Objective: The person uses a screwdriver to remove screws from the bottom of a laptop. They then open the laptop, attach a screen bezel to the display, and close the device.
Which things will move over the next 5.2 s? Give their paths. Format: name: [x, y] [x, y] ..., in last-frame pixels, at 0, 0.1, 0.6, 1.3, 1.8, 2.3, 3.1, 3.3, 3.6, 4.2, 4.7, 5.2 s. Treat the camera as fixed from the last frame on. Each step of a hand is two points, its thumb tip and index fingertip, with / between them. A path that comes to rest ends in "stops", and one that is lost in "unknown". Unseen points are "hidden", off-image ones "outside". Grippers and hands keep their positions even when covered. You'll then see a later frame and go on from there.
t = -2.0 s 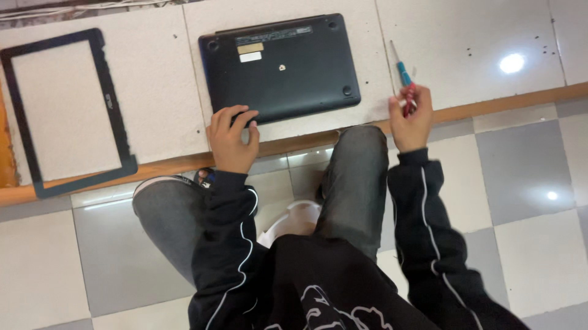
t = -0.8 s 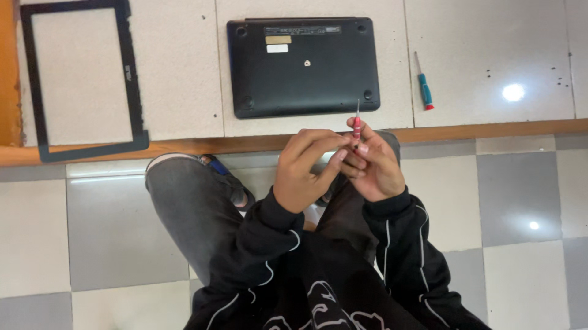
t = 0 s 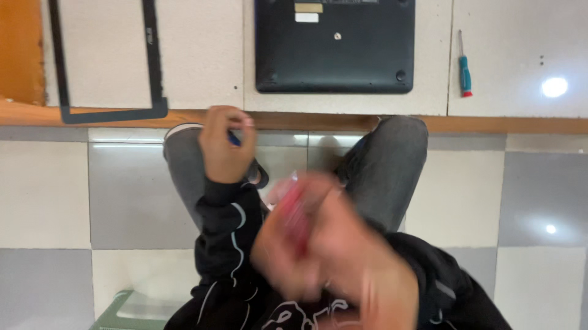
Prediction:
red precision screwdriver: [293, 209] [298, 212] [324, 231] [412, 144] [410, 145] [409, 146] [395, 142] [384, 145] [403, 153] [426, 146] [415, 121] [420, 74]
left hand: [246, 124]/[249, 126] [218, 129]/[225, 132] [190, 127]/[196, 147] [114, 98]/[119, 88] [75, 81]/[73, 75] outside [258, 34]/[258, 39] [248, 99]/[245, 98] [253, 136]/[252, 136] [277, 165]/[272, 165] [253, 121]/[255, 115] [280, 92]/[256, 66]
right hand: [303, 293]/[279, 203] [247, 322]/[243, 280] [360, 289]/[335, 225] [397, 156]/[423, 145] [392, 155]/[418, 145] [394, 155]/[417, 149] [387, 155]/[399, 145] [377, 159]/[389, 147] [398, 163]/[413, 152] [420, 156]/[430, 147] [414, 127]/[419, 114] [395, 87]/[420, 80]

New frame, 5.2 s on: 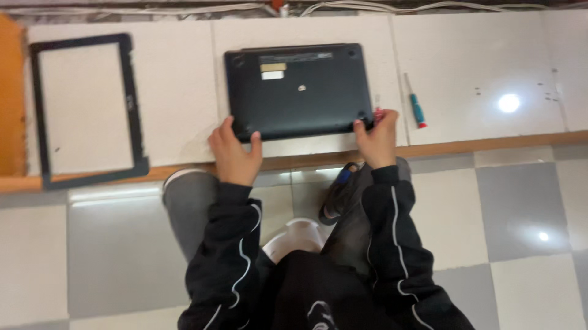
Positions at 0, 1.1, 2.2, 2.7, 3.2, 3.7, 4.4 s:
black ASUS laptop: [299, 92] [304, 101] [292, 97] [301, 82] [369, 69] [331, 99] [318, 101]
red precision screwdriver: [378, 116] [380, 116] [375, 128] [348, 134] hidden hidden hidden
left hand: [256, 143]/[231, 124] [264, 155]/[242, 143] [244, 142]/[209, 113] [276, 103]/[233, 69] [411, 133]/[396, 84] [343, 154]/[337, 131] [299, 167]/[297, 140]
right hand: [359, 127]/[379, 120] [361, 128]/[386, 120] [337, 150]/[380, 126] [325, 153]/[350, 123] [331, 149]/[333, 139] [340, 139]/[325, 147] [314, 164]/[313, 158]

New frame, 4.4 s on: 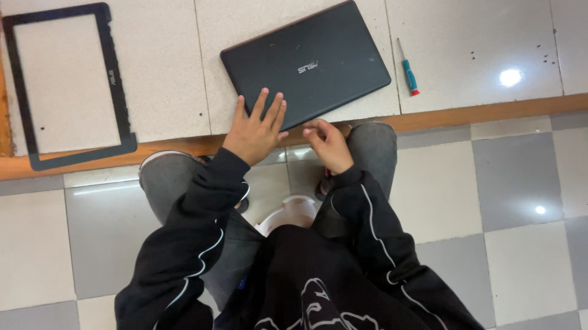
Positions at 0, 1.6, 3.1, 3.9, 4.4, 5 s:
black ASUS laptop: [306, 66] [303, 60] [297, 38] [295, 44] [292, 46] [297, 55]
left hand: [289, 137]/[287, 109] outside/[216, 0] [204, 5]/[216, 22] [217, 23]/[221, 22] [222, 40]/[221, 23] [218, 39]/[221, 38]
right hand: [306, 134]/[305, 128] [319, 140]/[321, 112] [354, 85]/[377, 85] [363, 48]/[371, 47] [351, 2]/[359, 10] [360, 32]/[353, 14]

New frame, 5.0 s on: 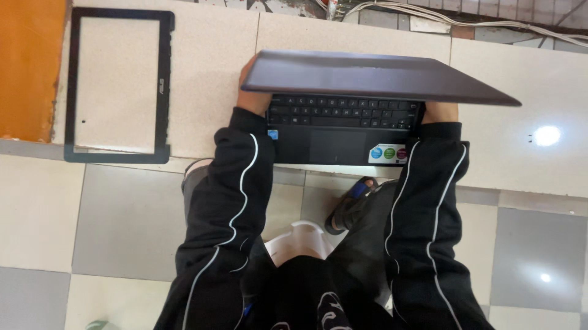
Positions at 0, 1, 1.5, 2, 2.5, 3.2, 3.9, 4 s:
black ASUS laptop: [349, 101] [344, 108] [341, 109] [338, 110] [344, 112] [340, 112] [349, 137] [352, 139]
left hand: [275, 70]/[278, 70] [281, 68]/[287, 66] [275, 87]/[286, 63] [274, 77]/[265, 37] [274, 118]/[274, 117] [287, 149]/[256, 126] [267, 157]/[266, 126] [278, 166]/[268, 127]
right hand: [419, 91]/[416, 72] [406, 84]/[406, 79] [411, 84]/[405, 82] [403, 79]/[406, 73] [438, 98]/[427, 82] [404, 122]/[425, 105] [417, 169]/[439, 149] [418, 170]/[441, 150]

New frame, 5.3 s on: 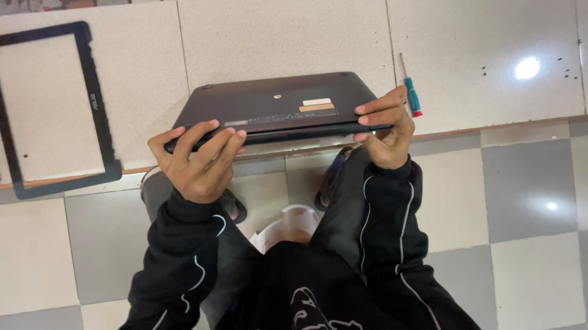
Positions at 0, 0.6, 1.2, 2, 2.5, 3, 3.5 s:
black ASUS laptop: [278, 110] [285, 118] [296, 65] [290, 71] [294, 74] [291, 58] [288, 74]
red precision screwdriver: hidden [369, 129] [380, 90] [370, 95] [369, 99] [378, 72] hidden
left hand: [224, 144]/[249, 138] [248, 147]/[251, 134] [253, 75]/[238, 51] [217, 76]/[210, 72] [215, 81]/[208, 70] [212, 29]/[214, 14] [293, 131]/[287, 91]
right hand: [357, 146]/[359, 126] [382, 134]/[384, 115] [383, 57]/[387, 45] [372, 74]/[383, 60] [370, 80]/[390, 57] [364, 15]/[372, 6] [334, 24]/[340, 27]

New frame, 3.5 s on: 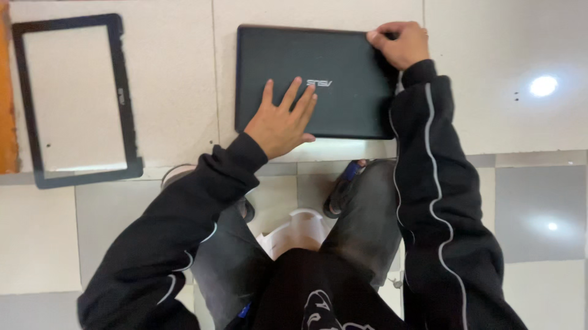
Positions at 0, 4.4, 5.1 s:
black ASUS laptop: [317, 82] [320, 50] [320, 50]
black screen bezel frame: [76, 101] [65, 107] [272, 2]
left hand: [317, 142]/[316, 101] [73, 190]/[75, 197] [115, 60]/[134, 65]

